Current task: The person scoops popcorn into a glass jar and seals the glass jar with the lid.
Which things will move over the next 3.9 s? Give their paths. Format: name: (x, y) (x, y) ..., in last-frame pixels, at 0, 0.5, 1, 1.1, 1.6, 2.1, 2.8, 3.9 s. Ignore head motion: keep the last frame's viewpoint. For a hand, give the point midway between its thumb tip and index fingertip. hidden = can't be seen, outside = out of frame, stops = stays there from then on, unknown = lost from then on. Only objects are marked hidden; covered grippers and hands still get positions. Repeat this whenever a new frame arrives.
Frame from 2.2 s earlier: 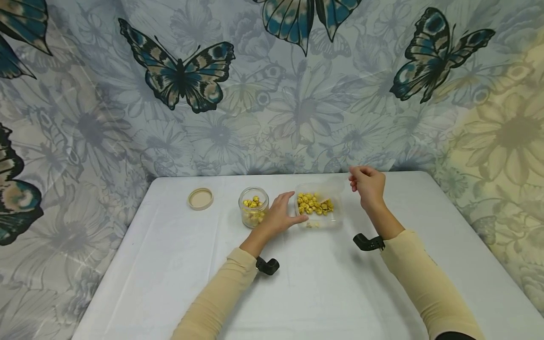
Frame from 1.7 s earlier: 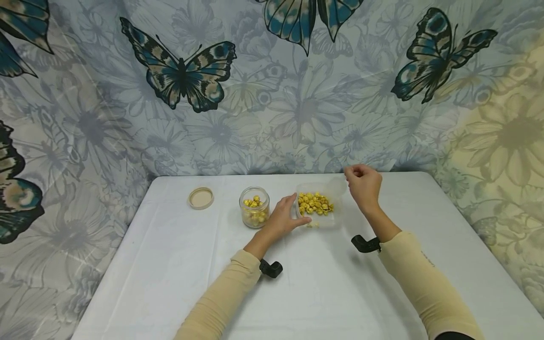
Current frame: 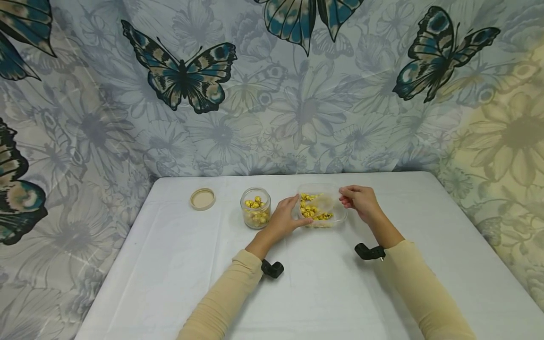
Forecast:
right hand: (348, 190) (348, 189) (348, 193) (349, 193) (352, 193) (352, 198) (354, 200) (361, 198)

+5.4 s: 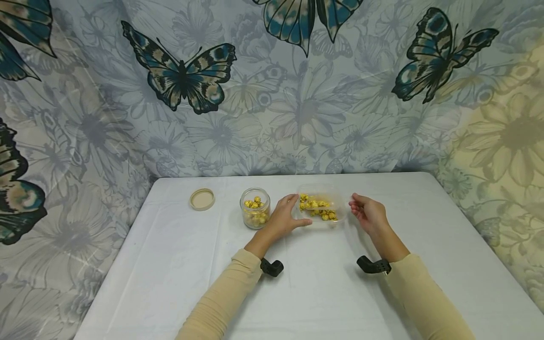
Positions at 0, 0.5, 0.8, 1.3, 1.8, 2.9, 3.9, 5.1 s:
translucent plastic scoop: (326, 203) (325, 200) (325, 197) (324, 190) (320, 186) (298, 178) (285, 185) (283, 182)
left hand: (313, 207) (313, 207) (313, 204) (314, 198) (309, 192) (277, 186) (261, 199) (261, 203)
right hand: (361, 196) (361, 191) (362, 187) (358, 180) (354, 174) (332, 166) (316, 169) (313, 165)

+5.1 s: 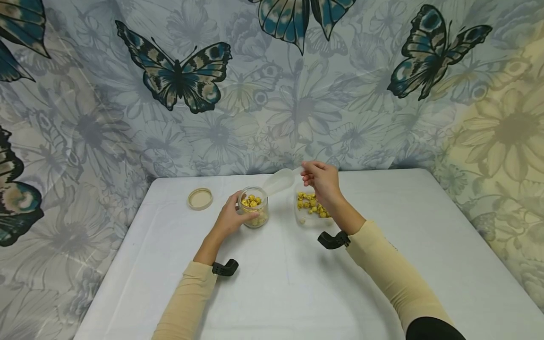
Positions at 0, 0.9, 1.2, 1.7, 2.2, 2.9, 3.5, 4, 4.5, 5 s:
translucent plastic scoop: (280, 180) (288, 179) (292, 179) (298, 179) (305, 182) (315, 191) (319, 199) stops
right hand: (310, 163) (318, 163) (321, 163) (328, 164) (336, 167) (349, 177) (352, 188) (352, 193) (355, 195) (362, 192)

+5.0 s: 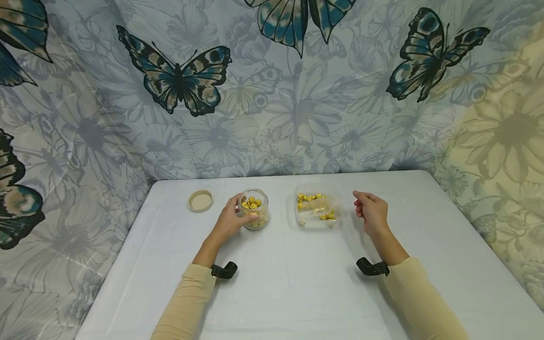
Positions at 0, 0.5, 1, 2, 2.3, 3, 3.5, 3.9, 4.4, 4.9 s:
left hand: (259, 204) (258, 205) (259, 205) (257, 207) (257, 207) (254, 209) (254, 209) (253, 210) (238, 203) (225, 200)
right hand: (362, 193) (349, 187) (321, 189) (281, 201) (274, 203) (263, 203) stops

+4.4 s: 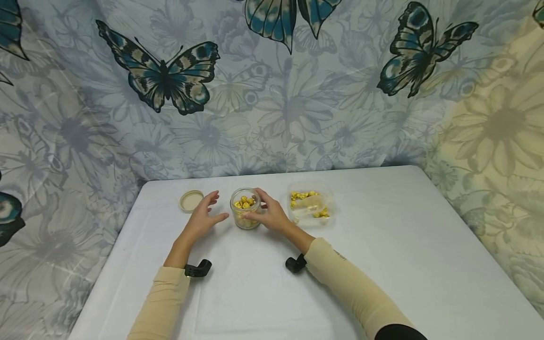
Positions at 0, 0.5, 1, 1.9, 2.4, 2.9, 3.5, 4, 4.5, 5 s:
round beige jar lid: (191, 200) (191, 200) (191, 200) (193, 201) (193, 200) (194, 200) (192, 202) (197, 199) (205, 199) (211, 204)
left hand: (230, 203) (216, 200) (202, 198) (196, 202) (196, 202) (197, 202) (196, 202) (203, 199) (211, 199) (217, 204)

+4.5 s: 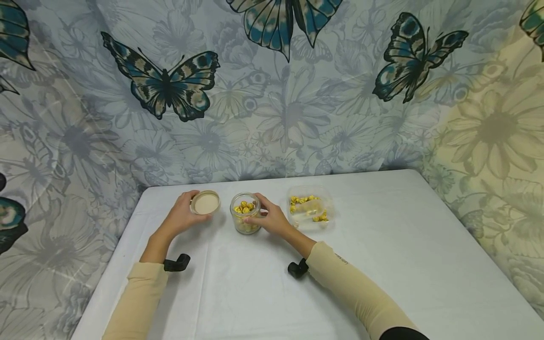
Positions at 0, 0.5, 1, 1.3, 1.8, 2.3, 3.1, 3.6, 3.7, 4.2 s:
round beige jar lid: (206, 203) (211, 208) (214, 210) (214, 209) (221, 200) (235, 198) (244, 201) stops
left hand: (211, 203) (217, 209) (220, 211) (221, 210) (230, 199) (244, 197) (256, 201) stops

